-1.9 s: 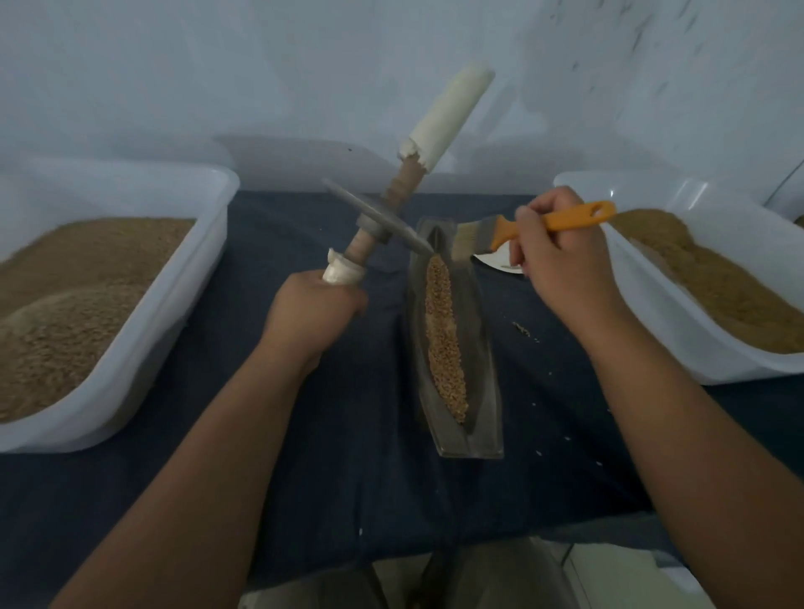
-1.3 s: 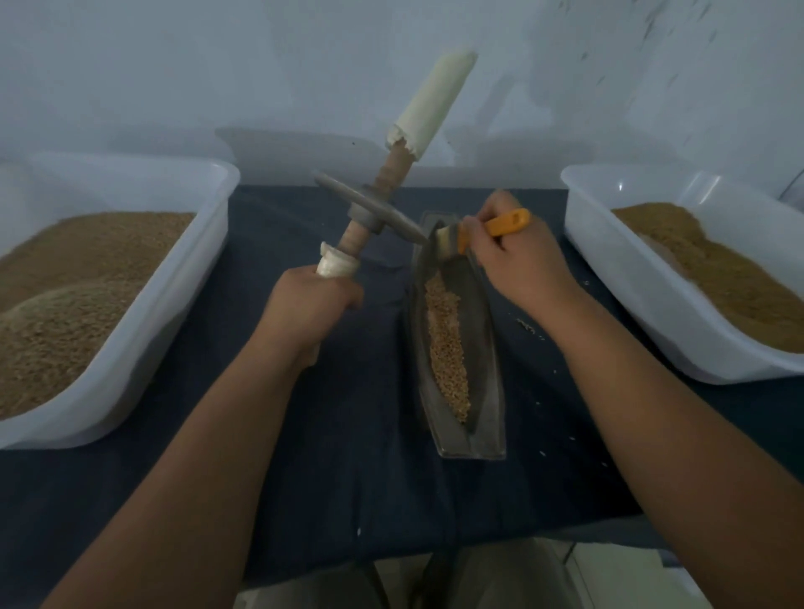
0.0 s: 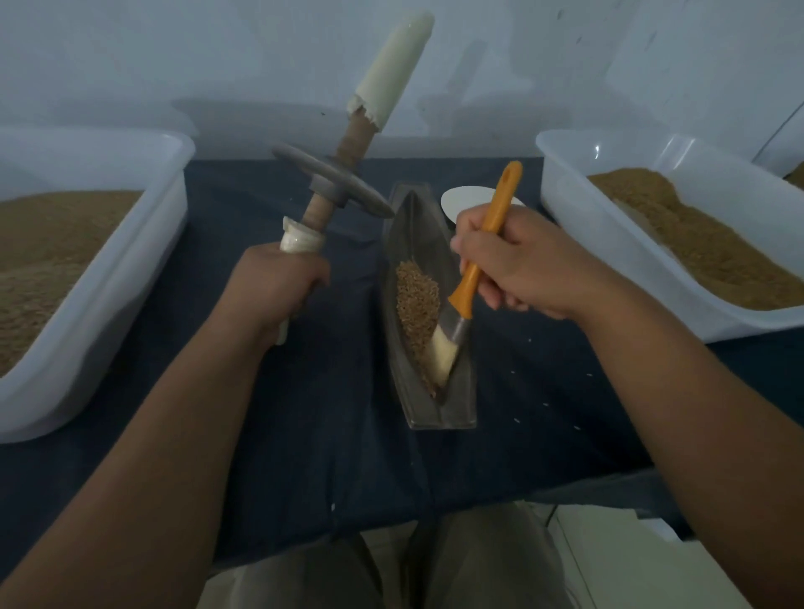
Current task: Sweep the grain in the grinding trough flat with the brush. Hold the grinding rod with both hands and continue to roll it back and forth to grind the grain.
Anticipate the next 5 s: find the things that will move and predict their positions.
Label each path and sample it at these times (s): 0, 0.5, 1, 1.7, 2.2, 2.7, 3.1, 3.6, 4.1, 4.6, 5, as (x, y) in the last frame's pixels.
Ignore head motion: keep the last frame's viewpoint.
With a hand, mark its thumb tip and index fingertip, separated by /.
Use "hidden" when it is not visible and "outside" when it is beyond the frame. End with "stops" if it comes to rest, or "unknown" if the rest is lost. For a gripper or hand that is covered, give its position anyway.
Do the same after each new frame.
grinding wheel with wooden rod handle: (333, 181) (346, 185) (350, 188) (357, 195) (376, 209) (407, 242) (415, 262) (424, 252) (423, 294) (423, 288) (418, 226)
orange-handled brush: (472, 270) (458, 280) (474, 261) (535, 274) (541, 305) (505, 309) stops
left hand: (325, 275)/(312, 273) (331, 279)/(318, 275) (330, 280)/(319, 279) (335, 284)/(324, 282) (341, 287)/(340, 282) (342, 284)/(331, 298) (339, 274)/(318, 288) (363, 258)/(333, 262) (337, 313)/(315, 309) (341, 304)/(316, 308) (362, 230)/(336, 239)
right hand: (451, 234)/(466, 270) (439, 251)/(459, 280) (457, 228)/(473, 261) (523, 241)/(521, 267) (545, 359)/(528, 289) (577, 303)/(517, 296) (485, 267)/(489, 259) (484, 250)/(506, 265) (498, 296)/(522, 297) (485, 282)/(514, 292) (475, 223)/(498, 240)

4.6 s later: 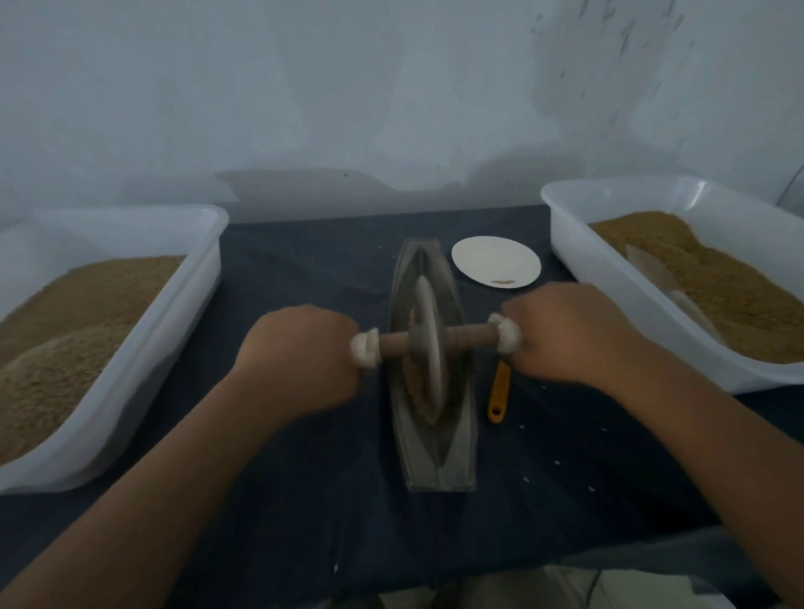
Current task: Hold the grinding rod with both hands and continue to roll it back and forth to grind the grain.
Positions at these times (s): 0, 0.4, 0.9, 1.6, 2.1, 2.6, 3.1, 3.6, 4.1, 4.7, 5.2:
grinding wheel with wooden rod handle: (430, 342) (426, 281) (430, 293) (426, 282) (426, 306) (428, 340) (433, 340) (428, 310) (423, 282) (434, 291) (425, 288)
left hand: (351, 357)/(328, 363) (373, 286)/(349, 295) (367, 296)/(344, 302) (369, 292)/(348, 298) (361, 318)/(341, 323) (350, 356)/(328, 357) (349, 357)/(327, 356) (359, 325)/(340, 330) (369, 290)/(348, 299) (371, 296)/(351, 297) (367, 295)/(342, 304)
right hand: (491, 334)/(520, 343) (481, 275)/(505, 291) (485, 290)/(508, 304) (486, 276)/(508, 290) (495, 309)/(512, 312) (505, 345)/(528, 346) (501, 343)/(530, 350) (491, 307)/(516, 324) (488, 277)/(510, 289) (487, 286)/(510, 309) (490, 281)/(512, 298)

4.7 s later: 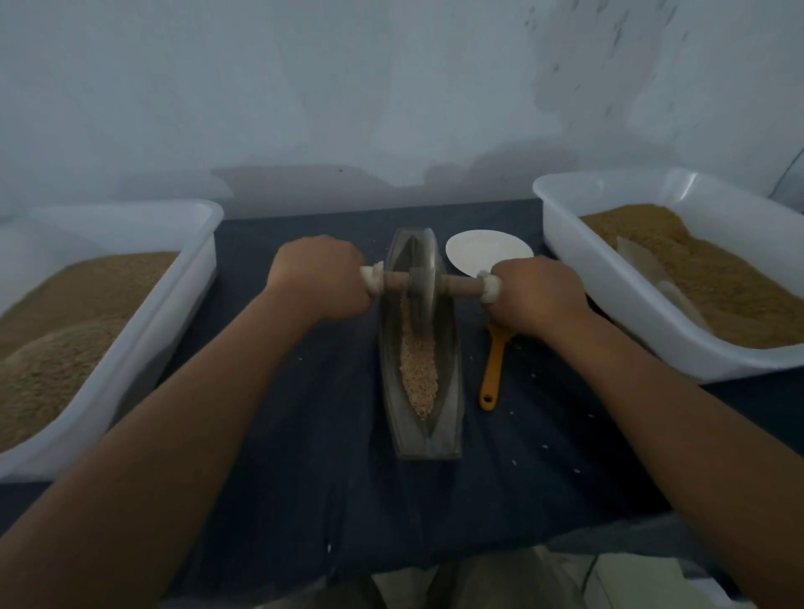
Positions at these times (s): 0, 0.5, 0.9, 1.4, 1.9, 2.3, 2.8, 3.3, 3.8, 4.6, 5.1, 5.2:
grinding wheel with wooden rod handle: (426, 284) (417, 280) (425, 338) (426, 340) (419, 299) (421, 283) (421, 321) (425, 345) (423, 322) (419, 308) (424, 334) (414, 305)
left hand: (364, 289)/(344, 290) (360, 288)/(336, 297) (347, 352)/(315, 354) (345, 351)/(316, 353) (358, 312)/(334, 318) (360, 291)/(336, 295) (350, 336)/(325, 339) (342, 359)/(312, 362) (346, 340)/(325, 342) (350, 324)/(327, 331) (345, 352)/(319, 354) (352, 318)/(329, 325)
right hand: (478, 278)/(502, 301) (482, 274)/(503, 289) (497, 348)/(519, 351) (499, 347)/(517, 353) (479, 289)/(504, 306) (484, 286)/(503, 294) (488, 328)/(511, 331) (504, 358)/(526, 355) (497, 334)/(516, 336) (481, 308)/(506, 318) (492, 348)/(512, 348) (478, 302)/(504, 311)

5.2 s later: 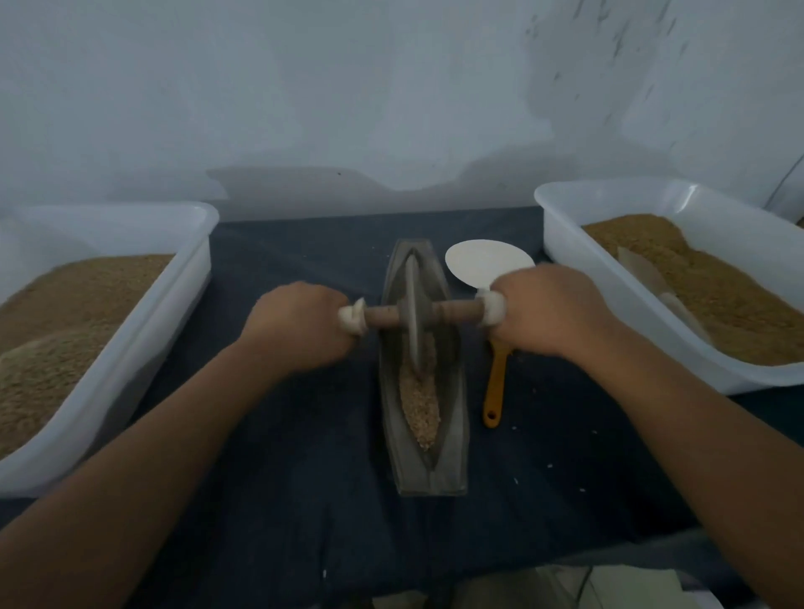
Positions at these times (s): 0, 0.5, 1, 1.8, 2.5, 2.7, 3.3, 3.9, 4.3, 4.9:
grinding wheel with wooden rod handle: (415, 314) (423, 343) (427, 346) (416, 290) (419, 276) (418, 327) (420, 326) (424, 329) (417, 282) (417, 290)
left hand: (350, 326)/(327, 334) (343, 357)/(315, 360) (345, 358)/(315, 360) (350, 298)/(329, 310) (367, 283)/(336, 289) (340, 346)/(317, 349) (341, 338)/(318, 342) (340, 340)/(319, 344) (357, 291)/(333, 301) (350, 303)/(331, 308)
right hand: (480, 312)/(506, 322) (496, 360)/(520, 360) (502, 370)/(517, 368) (478, 283)/(502, 298) (480, 280)/(499, 292) (496, 343)/(513, 343) (495, 340)/(514, 342) (498, 347)/(516, 351) (473, 274)/(500, 294) (477, 283)/(502, 302)

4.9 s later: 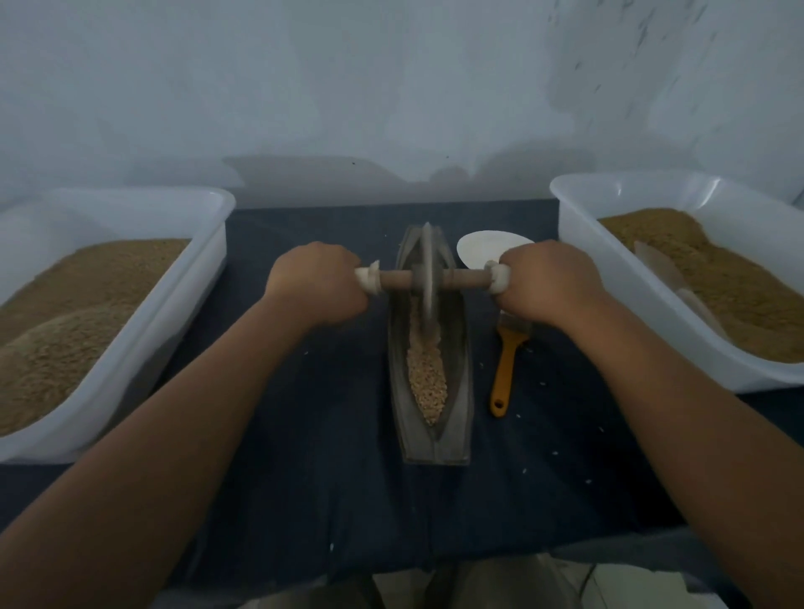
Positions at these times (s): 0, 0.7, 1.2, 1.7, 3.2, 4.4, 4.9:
grinding wheel with wooden rod handle: (428, 279) (433, 289) (420, 270) (423, 279) (428, 320) (428, 307) (423, 275)
left hand: (361, 290)/(343, 295) (362, 296)/(342, 301) (368, 279)/(345, 290) (361, 285)/(337, 293) (347, 331)/(321, 332) (349, 313)/(324, 320) (366, 276)/(338, 286)
right hand: (489, 273)/(514, 293) (497, 295)/(519, 309) (489, 273)/(510, 276) (493, 280)/(513, 291) (497, 317)/(525, 333) (496, 296)/(521, 313) (490, 270)/(512, 282)

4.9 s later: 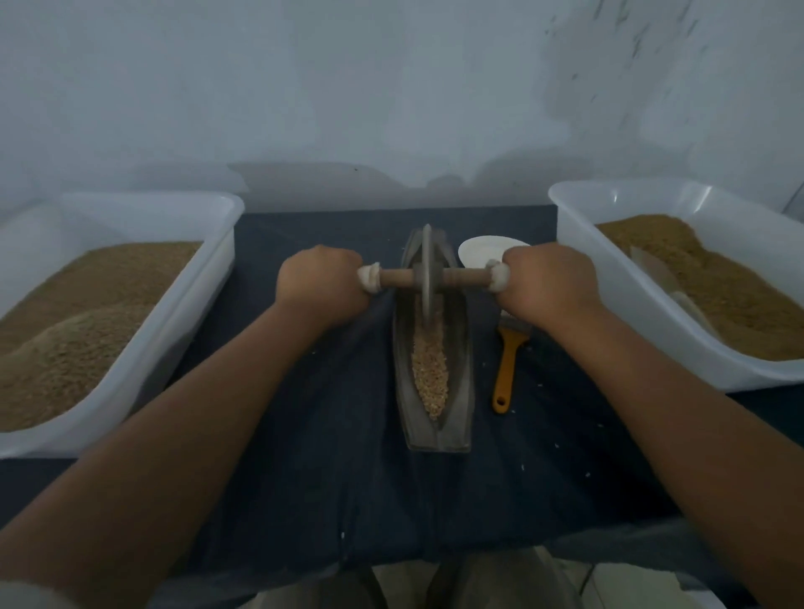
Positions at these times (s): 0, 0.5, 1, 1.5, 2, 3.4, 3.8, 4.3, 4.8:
grinding wheel with wooden rod handle: (428, 278) (428, 273) (434, 300) (440, 336) (433, 325) (428, 334) (431, 300) (436, 275) (434, 294)
left hand: (372, 278)/(346, 288) (371, 274)/(345, 284) (360, 306)/(338, 312) (351, 348)/(321, 347) (353, 336)/(329, 337) (349, 345)/(320, 355) (361, 309)/(339, 315) (374, 282)/(349, 285) (359, 305)/(340, 311)
right hand: (493, 273)/(514, 285) (495, 268)/(514, 279) (492, 300)/(517, 313) (511, 338)/(535, 349) (504, 317)/(528, 336) (506, 340)/(534, 346) (500, 302)/(522, 313) (494, 279)/(515, 291) (497, 297)/(516, 306)

